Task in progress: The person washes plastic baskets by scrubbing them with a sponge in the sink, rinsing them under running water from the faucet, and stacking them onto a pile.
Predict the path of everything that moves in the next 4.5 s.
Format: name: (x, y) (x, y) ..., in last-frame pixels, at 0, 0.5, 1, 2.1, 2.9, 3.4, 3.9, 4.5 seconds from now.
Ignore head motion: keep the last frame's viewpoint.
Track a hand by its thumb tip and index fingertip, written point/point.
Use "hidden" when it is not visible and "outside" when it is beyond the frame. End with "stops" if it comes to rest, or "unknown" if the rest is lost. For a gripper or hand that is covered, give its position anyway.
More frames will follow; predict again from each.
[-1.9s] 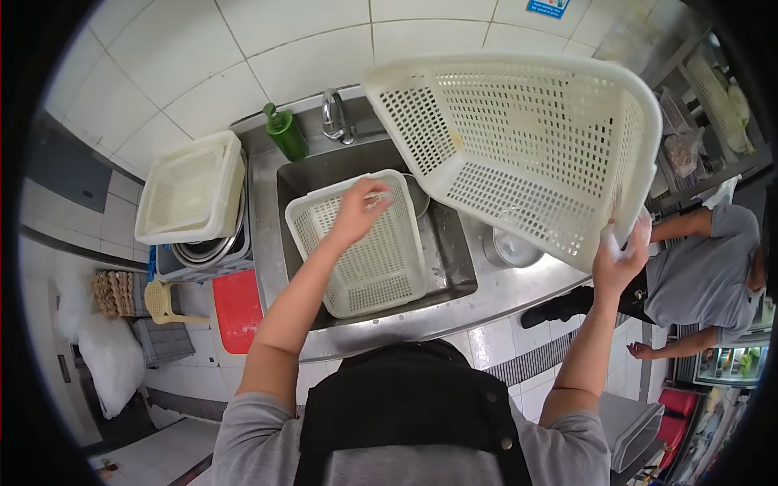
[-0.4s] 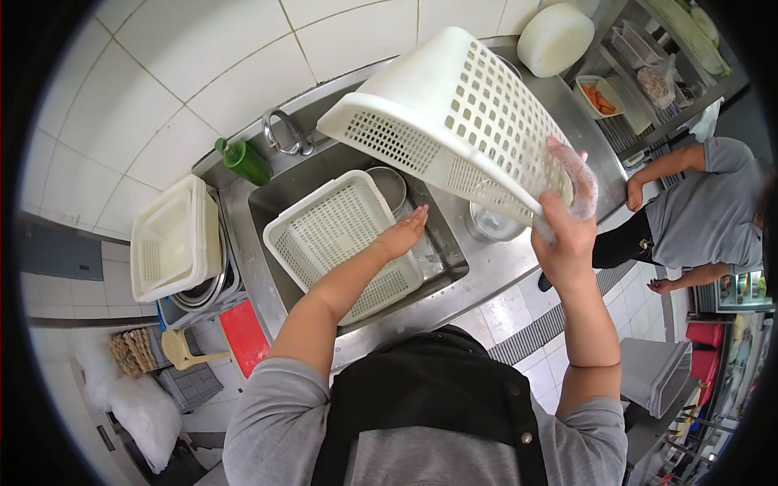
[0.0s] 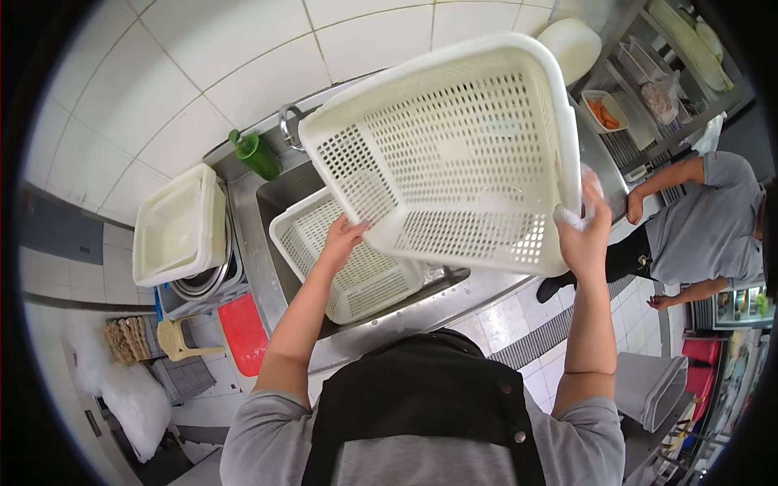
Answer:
large white perforated plastic basket: (444, 164) (338, 241) (394, 248) (427, 247) (426, 254) (435, 253) (439, 252) (441, 255)
soapy scrubbing sponge: hidden (488, 215) (517, 205) (439, 250) (490, 268) (450, 213) (437, 214) (467, 204)
left hand: (365, 225)/(364, 212) (277, 300)/(277, 288) (323, 298)/(325, 288) (367, 288)/(362, 273) (370, 295)/(365, 276) (375, 307)/(370, 286) (379, 308)/(373, 295) (383, 309)/(375, 290)
right hand: (562, 216)/(560, 183) (491, 222)/(490, 202) (518, 206)/(524, 193) (445, 264)/(441, 260) (480, 263)/(483, 257) (448, 220)/(442, 215) (442, 228)/(433, 221) (457, 209)/(460, 199)

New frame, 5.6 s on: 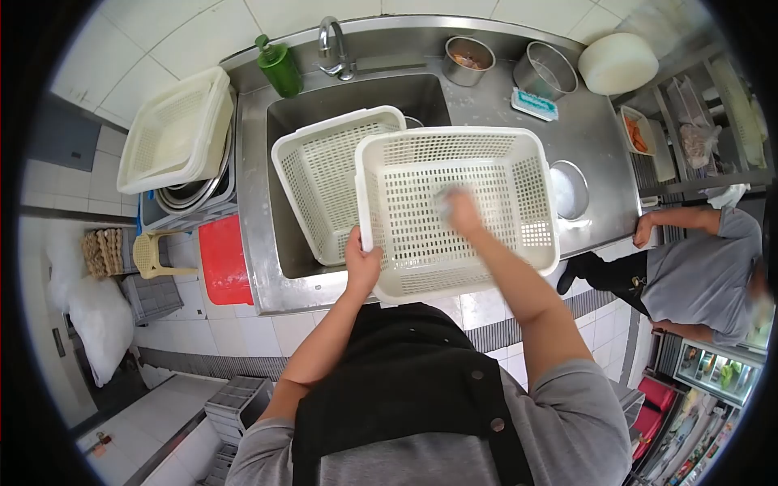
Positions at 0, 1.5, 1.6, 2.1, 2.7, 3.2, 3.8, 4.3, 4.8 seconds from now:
large white perforated plastic basket: (457, 211) (460, 223) (456, 214) (458, 199) (454, 206) (485, 155) (432, 150) (414, 151) (425, 151)
soapy scrubbing sponge: (445, 202) (389, 222) (386, 244) (480, 255) (536, 242) (437, 141) (457, 189) (474, 210) (429, 149)
left hand: (377, 249)/(376, 229) (382, 246)/(379, 233) (380, 242)/(378, 232) (378, 227)/(376, 215) (343, 165)/(363, 157) (346, 122)/(369, 144) (307, 138)/(330, 136) (292, 142)/(316, 141) (297, 128)/(326, 129)
right hand: (456, 212)/(447, 201) (383, 227)/(393, 218) (380, 245)/(390, 241) (472, 263)/(476, 249) (525, 257)/(526, 234) (439, 147)/(446, 128) (454, 183)/(462, 167) (463, 201)/(472, 188) (421, 154)/(431, 130)

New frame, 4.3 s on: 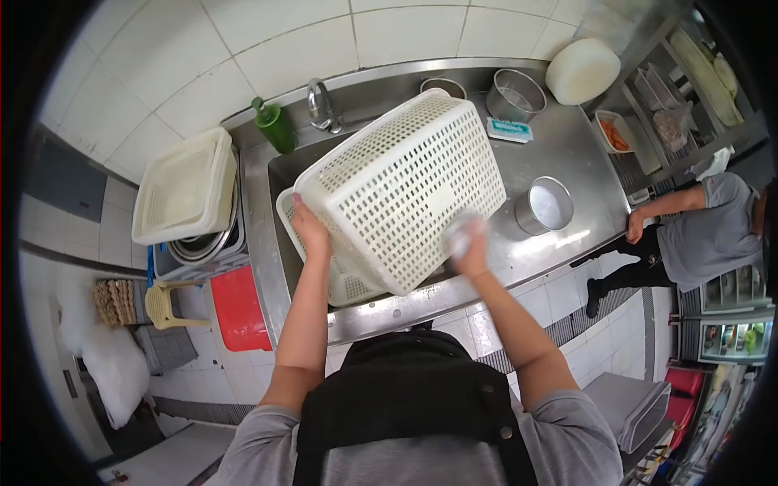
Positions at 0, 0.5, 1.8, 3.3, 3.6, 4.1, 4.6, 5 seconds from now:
large white perforated plastic basket: (401, 192) (409, 191) (407, 204) (341, 175) (360, 208) (337, 217) (357, 212) (336, 213)
soapy scrubbing sponge: (461, 237) (409, 189) (460, 184) hidden hidden hidden hidden hidden
chrome swivel faucet: (321, 106) (321, 106) (321, 106) (318, 106) (325, 109) (345, 107) (317, 100) (317, 100)
left hand: (295, 195)/(315, 192) (298, 182)/(323, 182) (307, 221)/(326, 215) (309, 202)/(304, 185) (329, 186)/(328, 180) (311, 182)/(313, 178) (338, 131)/(343, 126) (282, 162)/(291, 156)
right hand: (450, 231)/(456, 218) (403, 194)/(409, 173) (459, 189)/(459, 171) (339, 125)/(338, 120) (344, 128)/(344, 121) (311, 149)/(309, 138) (321, 131)/(313, 133) (320, 125)/(312, 122)

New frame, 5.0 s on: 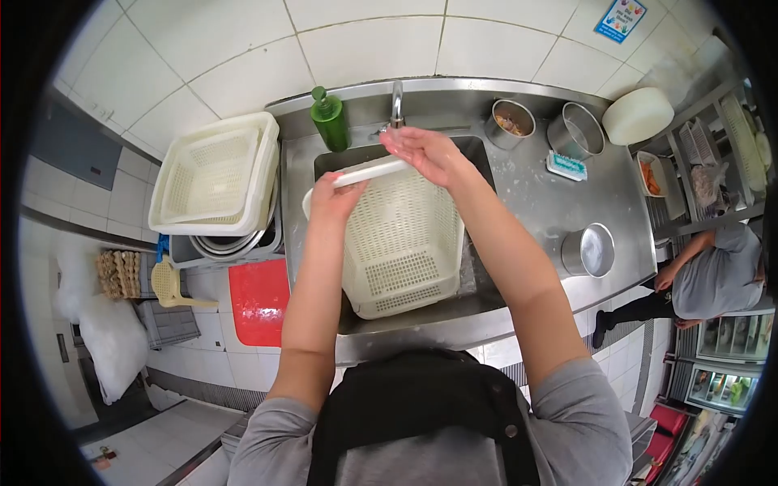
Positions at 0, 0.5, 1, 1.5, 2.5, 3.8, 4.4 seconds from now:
large white perforated plastic basket: (399, 233) (384, 239) (375, 231) (376, 223) (475, 225) (494, 218) (438, 229)
left hand: (343, 167)/(353, 162) (308, 205)/(313, 198) (292, 201)/(295, 197) (289, 197)/(300, 187) (436, 180)/(416, 157) (409, 189)/(409, 177) (375, 191)/(373, 183)
right hand: (403, 139)/(390, 132) (395, 138)/(385, 134) (399, 164)/(401, 151) (388, 151)/(393, 137) (527, 200)/(517, 181) (561, 267)/(563, 262) (525, 232)/(537, 206)

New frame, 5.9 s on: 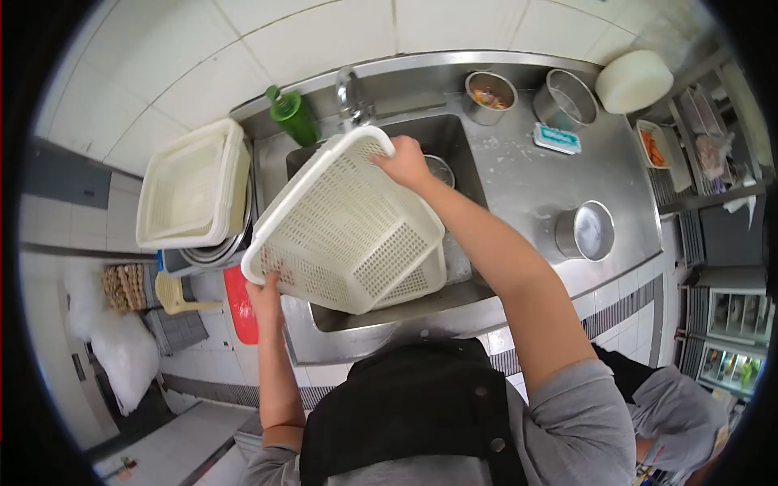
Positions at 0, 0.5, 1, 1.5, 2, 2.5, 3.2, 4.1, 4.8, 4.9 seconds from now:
large white perforated plastic basket: (343, 225) (350, 223) (401, 179) (468, 274) (460, 248) (437, 221) (428, 217) (535, 353) (518, 388) (511, 377)
left hand: (278, 272)/(276, 261) (298, 287)/(294, 286) (293, 218)/(291, 208) (399, 223)/(411, 201) (374, 189)/(369, 187) (375, 146)/(371, 141) (321, 217)/(345, 205) (395, 291)/(393, 288) (341, 304)/(336, 293) (320, 302)/(316, 290)
right hand: (372, 159)/(383, 151) (339, 161)/(344, 151) (498, 199)/(494, 175) (495, 297)/(490, 285) (519, 321)/(529, 299) (484, 323)/(494, 308) (473, 289)/(483, 281) (550, 408)/(554, 419) (574, 418)/(571, 420) (570, 415)/(567, 415)

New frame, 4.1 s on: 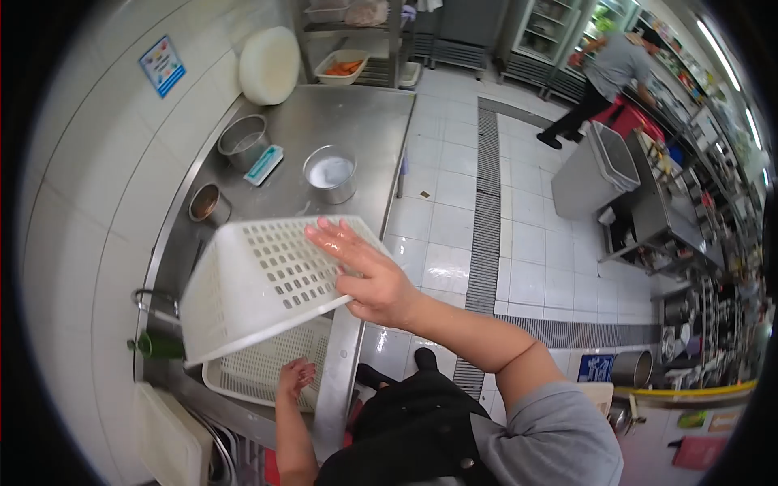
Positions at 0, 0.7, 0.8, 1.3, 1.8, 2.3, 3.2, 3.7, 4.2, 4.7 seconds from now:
large white perforated plastic basket: (280, 282) (265, 311) (268, 312) (302, 330) (268, 433) (249, 432) (217, 479) (209, 477) stops
stack of cream plastic baskets: (173, 437) (173, 437) (173, 437) (173, 437) (174, 438) (164, 480) (179, 468) (166, 455) stops
left hand: (302, 359)/(305, 359) (277, 403)/(271, 401) (263, 415)/(258, 412) outside/(213, 485) (185, 471)/(187, 465) outside outside outside outside (225, 464)/(225, 460)
right hand: (345, 285)/(355, 285) (415, 255)/(415, 258) (415, 257)/(417, 260) (428, 289)/(417, 254) (358, 417)/(349, 384) (317, 412)/(307, 388) (188, 438)/(191, 434) (193, 442)/(187, 430) (209, 328)/(209, 327) (219, 329)/(215, 329)

